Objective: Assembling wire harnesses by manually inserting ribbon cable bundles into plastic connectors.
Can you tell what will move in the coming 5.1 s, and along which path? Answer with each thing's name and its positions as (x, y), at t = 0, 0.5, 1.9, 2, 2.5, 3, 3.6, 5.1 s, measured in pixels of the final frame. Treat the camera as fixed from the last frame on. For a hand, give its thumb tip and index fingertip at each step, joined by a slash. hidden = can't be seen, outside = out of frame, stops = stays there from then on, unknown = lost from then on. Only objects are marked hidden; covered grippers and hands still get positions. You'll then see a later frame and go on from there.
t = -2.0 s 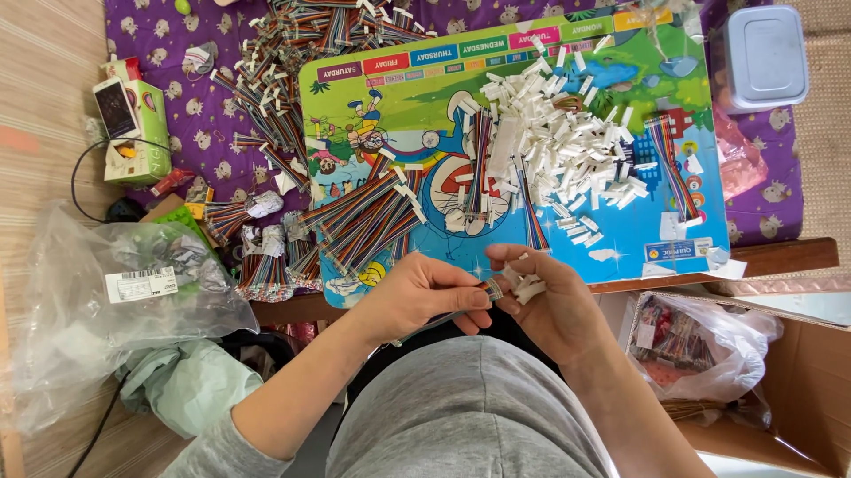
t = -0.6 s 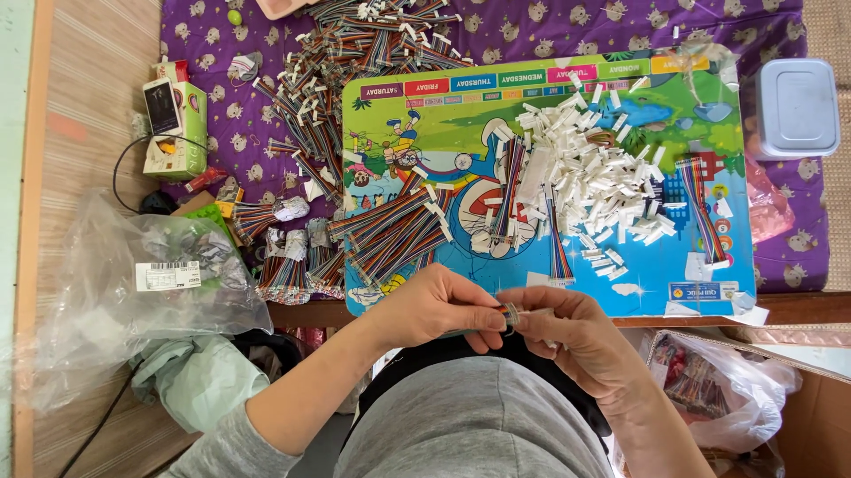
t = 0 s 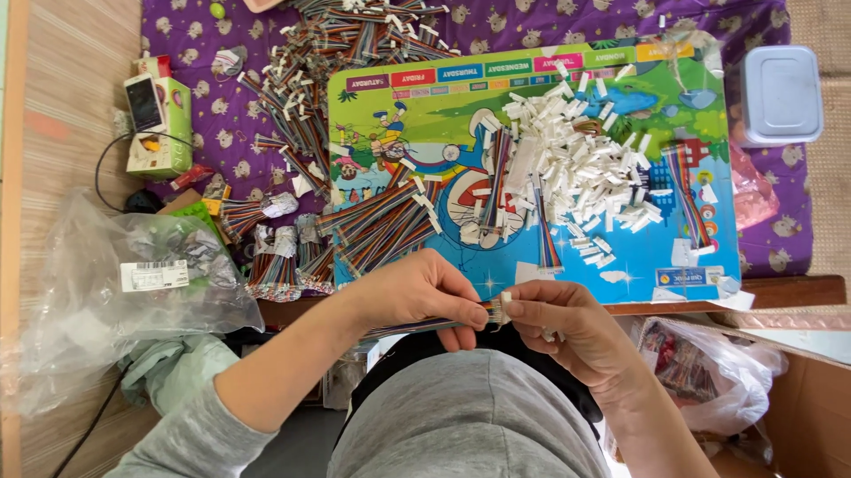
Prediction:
multicolored ribbon cable: (428, 324) (434, 317) (434, 323) (436, 322) (448, 322) (474, 304) (463, 287) (390, 240)
handful of white plastic connectors: (549, 335) (551, 336) (543, 311) (542, 311) (538, 319) (547, 306) (543, 327) (550, 324)
white plastic connector: (505, 305) (504, 309) (499, 307) (497, 302) (494, 310) (506, 296) (493, 288) hidden
left hand: (485, 321)/(487, 322) (488, 320)/(485, 323) (490, 316)/(489, 325) (489, 313)/(489, 322) (485, 320)/(467, 342) (487, 293)/(484, 322) (473, 297)/(468, 318) (535, 260)/(541, 239)
right hand: (512, 312)/(501, 301) (511, 316)/(501, 296) (497, 309)/(495, 302) (498, 304)/(497, 298) (494, 313)/(491, 312) (506, 300)/(507, 295) (511, 283)/(504, 287) (525, 280)/(511, 283)

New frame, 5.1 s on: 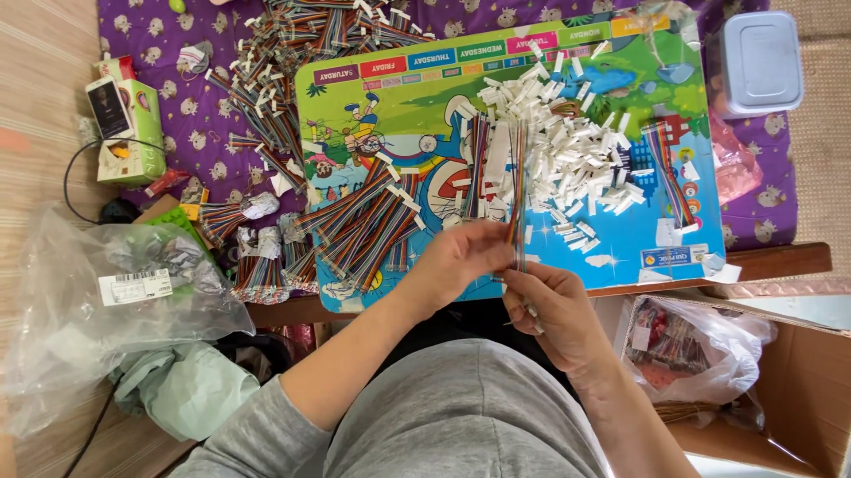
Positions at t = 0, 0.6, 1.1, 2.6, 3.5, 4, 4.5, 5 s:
multicolored ribbon cable: (517, 202) (468, 240) (453, 269) (438, 316) (421, 326) (426, 333) (412, 318) (408, 314)
left hand: (514, 253)/(520, 231) (470, 194)/(482, 191) (471, 208)/(482, 208) (491, 272)/(494, 273) (471, 303)/(478, 311) (479, 327)/(480, 338) (464, 317)/(464, 322) (464, 313)/(466, 319)
right hand: (506, 272)/(493, 276) (485, 309)/(491, 325) (487, 313)/(469, 308) (497, 241)/(488, 250) (494, 290)/(480, 274) (488, 302)/(474, 277) (494, 309)/(487, 297) (494, 305)/(480, 293)

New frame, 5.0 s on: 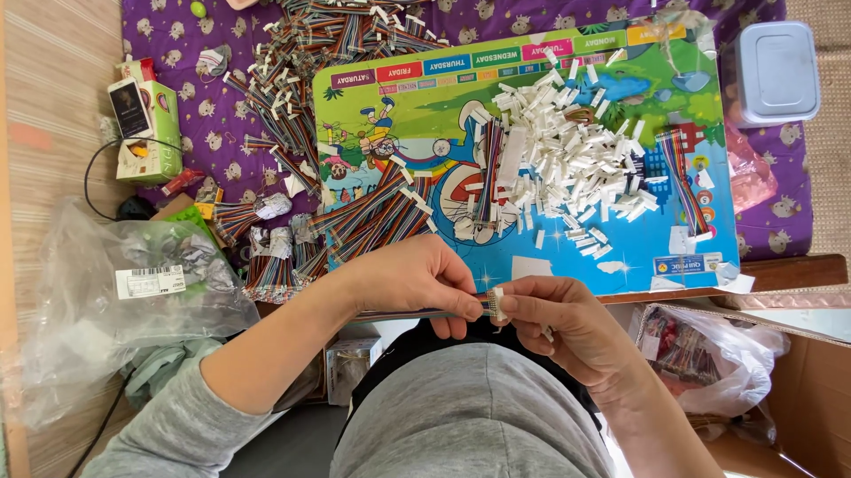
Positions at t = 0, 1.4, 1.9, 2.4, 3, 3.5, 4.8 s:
multicolored ribbon cable: (423, 313) (432, 318) (441, 312) (446, 299) (439, 301) (388, 199) (393, 209)
handful of white plastic connectors: (547, 332) (543, 310) (538, 311) (533, 305) (523, 306) hidden (520, 248)
white plastic connector: (497, 303) (495, 304) (490, 303) (486, 294) (479, 299) hidden (383, 158)
left hand: (478, 313)/(480, 320) (482, 316)/(484, 326) (473, 313)/(469, 333) (468, 298)/(470, 322) (468, 302)/(466, 322) (440, 200)/(435, 185) (509, 205)/(511, 208)
right hand: (507, 307)/(493, 295) (494, 311)/(493, 302) (490, 303)/(484, 296) (483, 296)/(484, 293) (473, 301)/(473, 293) (519, 250)/(508, 265) (514, 200)/(495, 225)

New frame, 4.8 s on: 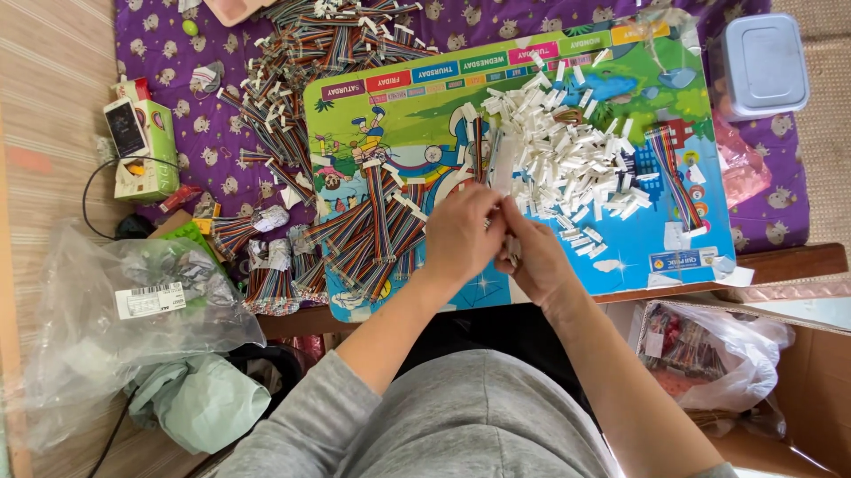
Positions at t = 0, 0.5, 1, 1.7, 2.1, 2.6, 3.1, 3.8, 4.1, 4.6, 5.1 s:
multicolored ribbon cable: (487, 170) (493, 199) (494, 201) (488, 226) (473, 265) (479, 330) (461, 326) (450, 331) (443, 327) (444, 336) (426, 327)
handful of white plastic connectors: (512, 250) (522, 261) hidden hidden hidden hidden (553, 306) (540, 308) (529, 313) (537, 320) (545, 328)
left hand: (500, 207)/(502, 210) (467, 220)/(466, 214) (485, 255)/(484, 252) (513, 249)/(513, 248) (459, 199)/(473, 198) (525, 289)/(524, 294) (508, 281)/(506, 291) (501, 305)/(501, 311) (496, 301)/(495, 309) (495, 335)/(493, 339) (480, 327)/(478, 330)
right hand: (504, 202)/(487, 227) (502, 232)/(497, 240) (499, 246)/(511, 246) (501, 293)/(504, 299) (499, 327)/(499, 333) (531, 240)/(510, 257) (533, 245)/(504, 251) (514, 284)/(508, 265) (507, 297)/(500, 280) (494, 305)/(483, 295) (504, 313)/(492, 300)

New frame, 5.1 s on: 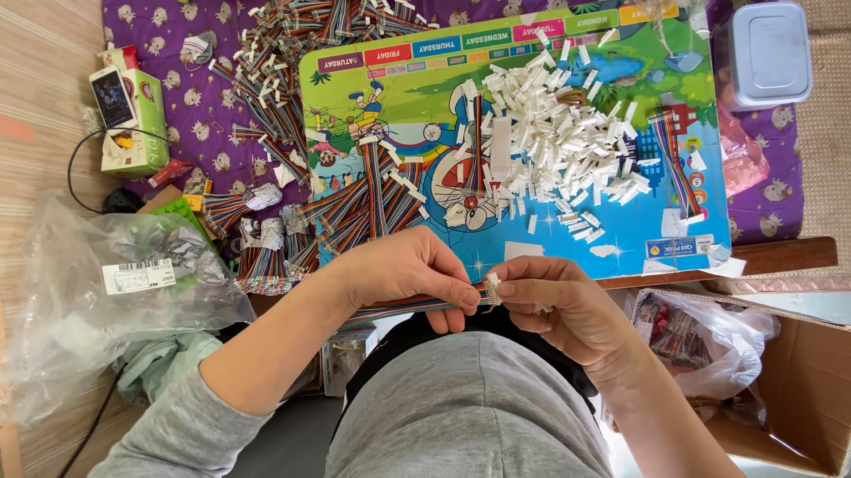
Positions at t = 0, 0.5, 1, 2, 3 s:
right hand: (501, 292)/(490, 280) (500, 296)/(488, 279) (488, 296)/(479, 283) (488, 303)/(478, 292) (486, 292)/(485, 287)

